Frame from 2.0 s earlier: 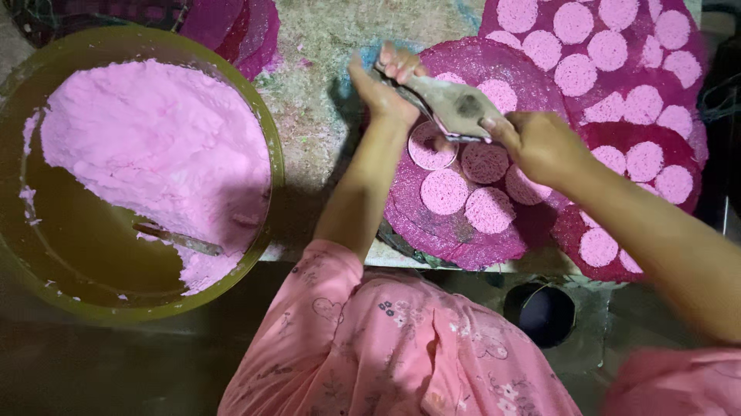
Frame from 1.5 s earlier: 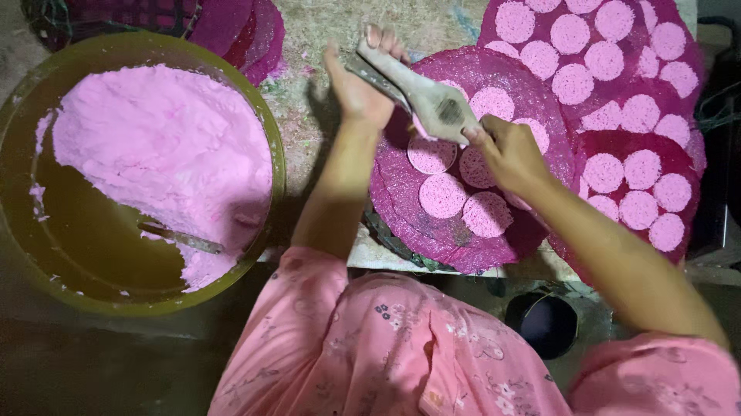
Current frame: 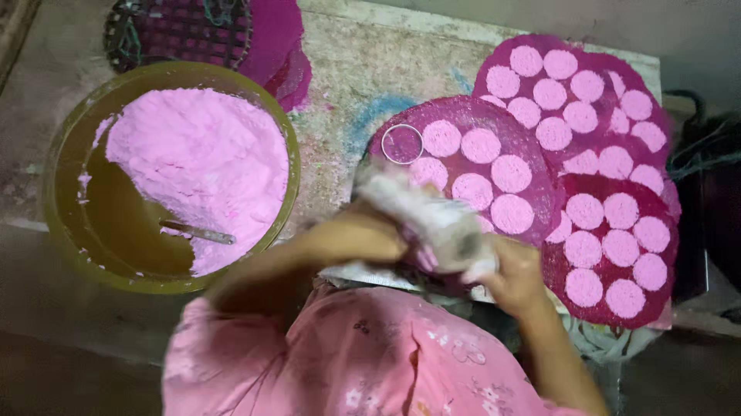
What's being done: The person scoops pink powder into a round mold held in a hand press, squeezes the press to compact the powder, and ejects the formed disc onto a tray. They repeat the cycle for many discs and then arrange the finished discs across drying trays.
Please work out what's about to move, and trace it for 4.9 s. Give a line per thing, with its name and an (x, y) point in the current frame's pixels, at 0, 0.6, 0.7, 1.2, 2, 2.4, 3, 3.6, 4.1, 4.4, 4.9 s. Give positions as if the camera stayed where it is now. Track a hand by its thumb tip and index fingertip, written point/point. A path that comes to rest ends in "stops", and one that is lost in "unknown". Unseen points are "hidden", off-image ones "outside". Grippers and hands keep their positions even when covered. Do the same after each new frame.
hand press with brass cylinder: (440, 235) (297, 290) (266, 267) (109, 191) (127, 186) (156, 184) (151, 180) (169, 192) (165, 188) (166, 178) (90, 158)
metal knife: (197, 232) (197, 232) (197, 232) (197, 232) (194, 184) (193, 154) (147, 144) (152, 173) (143, 169) (150, 168) (178, 168)
left hand: (416, 240)/(438, 195) (274, 278)/(284, 264) (232, 263)/(244, 245) (154, 201)/(158, 191) (143, 172)/(112, 164) (171, 178)/(126, 152) (183, 174)/(179, 162) (194, 197)/(156, 154) (168, 178)/(140, 141) (179, 171)/(157, 145) (127, 149)/(73, 129)
right hand: (470, 272)/(482, 251) (330, 275)/(344, 264) (320, 251)/(329, 243) (191, 119)/(152, 86) (244, 186)/(256, 180) (232, 147)/(234, 144) (236, 133)/(220, 125) (231, 155)/(219, 153) (224, 164)/(215, 154) (216, 169)/(204, 159) (228, 177)/(207, 161)

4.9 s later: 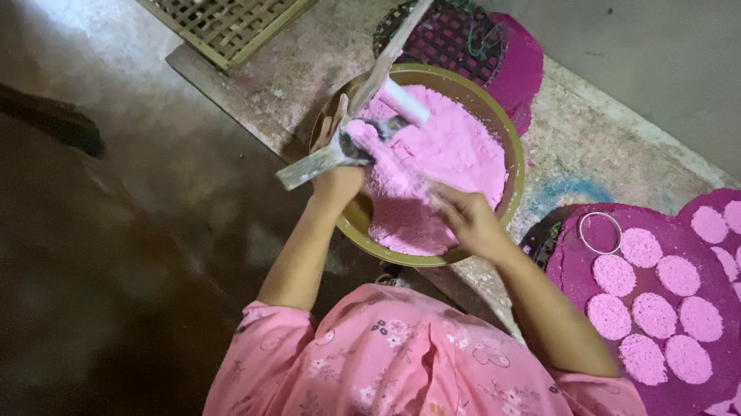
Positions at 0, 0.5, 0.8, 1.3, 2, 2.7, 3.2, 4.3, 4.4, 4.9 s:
hand press with brass cylinder: (357, 139) (319, 116) (414, 195) (480, 291) (698, 376) (667, 357) (595, 357) (570, 299) (563, 299) (572, 300)
white ring mold: (600, 232) (600, 232) (600, 232) (600, 232) (608, 261) (564, 314) stops
metal knife: (411, 179) (398, 209) (395, 216) (390, 226) stops
left hand: (382, 144)/(368, 113) (341, 135)/(332, 120) (423, 232)/(435, 217) (487, 318)/(505, 293) (584, 252)/(582, 212) (500, 334)/(499, 298) (566, 242)/(616, 243) (542, 204)/(554, 215) (535, 203)/(548, 214) (549, 208)/(563, 218)
right hand: (436, 205)/(426, 182) (415, 227)/(403, 207) (515, 173)/(489, 128) (542, 333)/(559, 327) outside/(653, 391) outside/(638, 376) (662, 403)/(594, 405) (614, 341)/(596, 351) (602, 340)/(585, 353) (616, 342)/(598, 368)

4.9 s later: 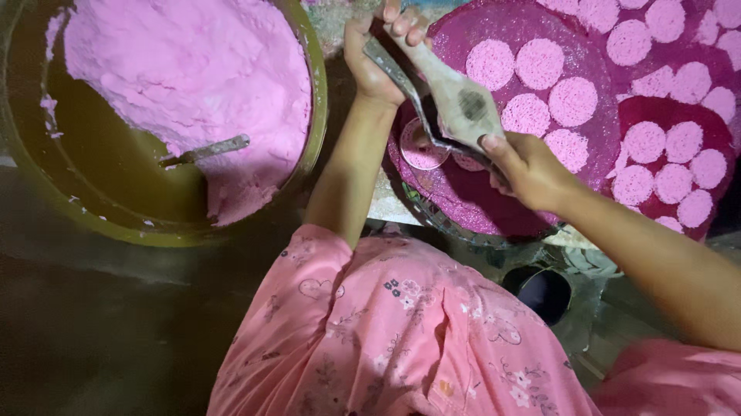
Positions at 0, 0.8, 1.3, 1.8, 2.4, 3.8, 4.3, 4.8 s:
hand press with brass cylinder: (456, 109) (567, 112) outside outside outside stops
white ring mold: (425, 143) (427, 142) (367, 186) (310, 191) (293, 169) (293, 169) hidden hidden
left hand: (369, 15)/(389, 21) (425, 177)/(427, 101) (367, 217)/(357, 156) (317, 215)/(306, 172) (342, 221)/(337, 194) (435, 195)/(404, 196) (552, 275)/(521, 274) (565, 269)/(523, 257)
right hand: (491, 136)/(488, 168) (588, 183)/(544, 147) (429, 71)/(440, 49) (290, 49)/(329, 22) (470, 233)/(495, 220) outside unknown

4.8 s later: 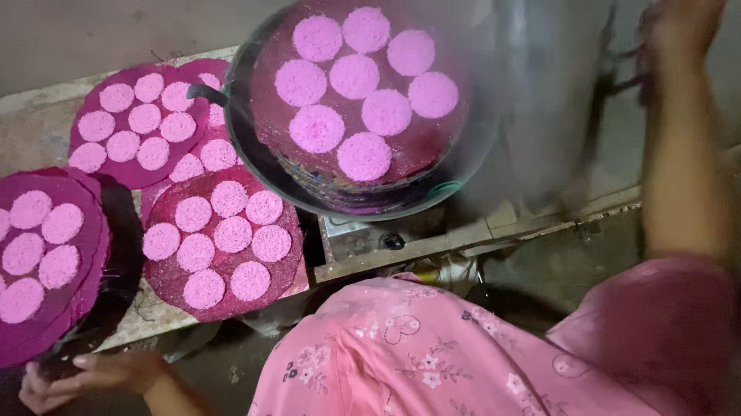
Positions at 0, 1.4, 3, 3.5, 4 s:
dark red mesh sheet with pink discs: (357, 87) (357, 87) outside outside outside
round woven bamboo tray: (357, 116) (357, 116) outside outside outside
green-stringed tray with purple mesh and discs: hidden hidden (397, 89) (101, 315) outside
left hand: (75, 355)/(33, 361) (222, 88)/(265, 93) unknown

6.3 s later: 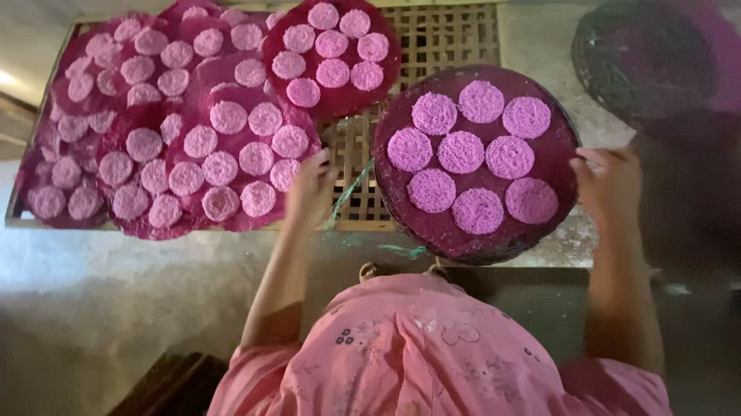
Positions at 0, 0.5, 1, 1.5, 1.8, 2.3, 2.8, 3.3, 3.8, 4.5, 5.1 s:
dark red mesh sheet with pink discs: (472, 159) (476, 152) (423, 47) (354, 47) stops
round woven bamboo tray: (477, 168) (477, 168) (477, 168) (477, 168) (472, 173) outside outside stops
small brownish-pink spacer cup: hidden hidden hidden hidden hidden (412, 108) (412, 108) (407, 102) (465, 201) hidden hidden
small orange spacer cup: hidden hidden hidden hidden hidden (520, 141) (520, 141) (504, 176) (483, 218) (606, 205) (603, 190)
small yellow-orange spacer cup: hidden hidden hidden hidden hidden (439, 245) (439, 245) (438, 244) (481, 223) (606, 208) (603, 192)
left hand: (332, 170)/(324, 150) (392, 136)/(400, 118) (330, 16)/outside (330, 96)/(343, 87) (381, 190)/(370, 173) (376, 181)/(374, 158) (364, 174)/(361, 154) (420, 117)/(394, 74) (455, 232)/(476, 172) (364, 178)/(355, 155) (372, 163)/(347, 132)
right hand: (575, 161)/(586, 152) (570, 143)/(575, 142) outside (516, 72)/(530, 42) (569, 182)/(590, 174) outside (610, 122)/(637, 94) (450, 248)/(446, 222) (466, 228)/(483, 188) (584, 189)/(626, 175) (549, 121)/(555, 105)

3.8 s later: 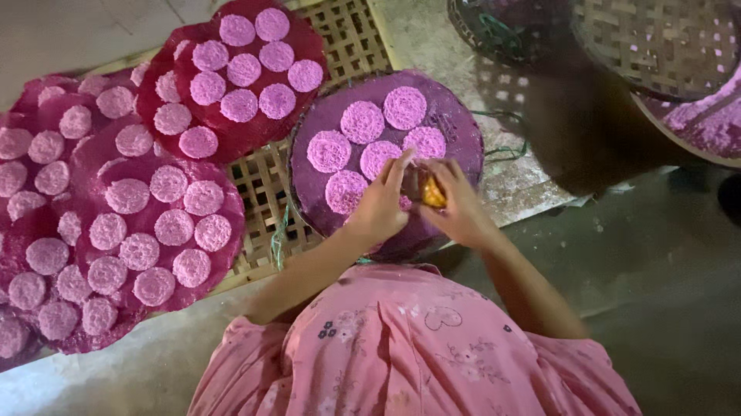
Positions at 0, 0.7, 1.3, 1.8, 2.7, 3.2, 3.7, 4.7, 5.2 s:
purple mesh sheet with pink discs: (384, 159) (384, 159) (388, 150) (386, 133) (204, 196) stops
round woven bamboo tray: (384, 168) (384, 168) (384, 168) (384, 168) (384, 168) (394, 150) (644, 8) (639, 53) (639, 53)
small orange spacer cup: (433, 191) (542, 135) (533, 124) stops
small yellow-orange spacer cup: (433, 195) (542, 138) (533, 126) stops
small dark blue spacer cup: hidden hidden hidden hidden hidden hidden (317, 195) (340, 196) (403, 202)
small pink spacer cup: hidden hidden hidden hidden hidden hidden (378, 85) (425, 217) hidden
left hand: (414, 209)/(414, 146) (310, 185)/(293, 166) (313, 168)/(276, 145) (332, 172)/(318, 139) (256, 195)/(250, 175) (321, 192)/(303, 168) (318, 182)/(307, 160) (351, 212)/(331, 169) (407, 223)/(402, 168)
right hand: (422, 203)/(425, 160) (518, 125)/(550, 100) (465, 72)/(466, 54) (430, 39)/(432, 35) (416, 64)/(430, 32) (511, 113)/(516, 110) (716, 59)/(735, 68) (417, 236)/(410, 197) (411, 238)/(418, 195)

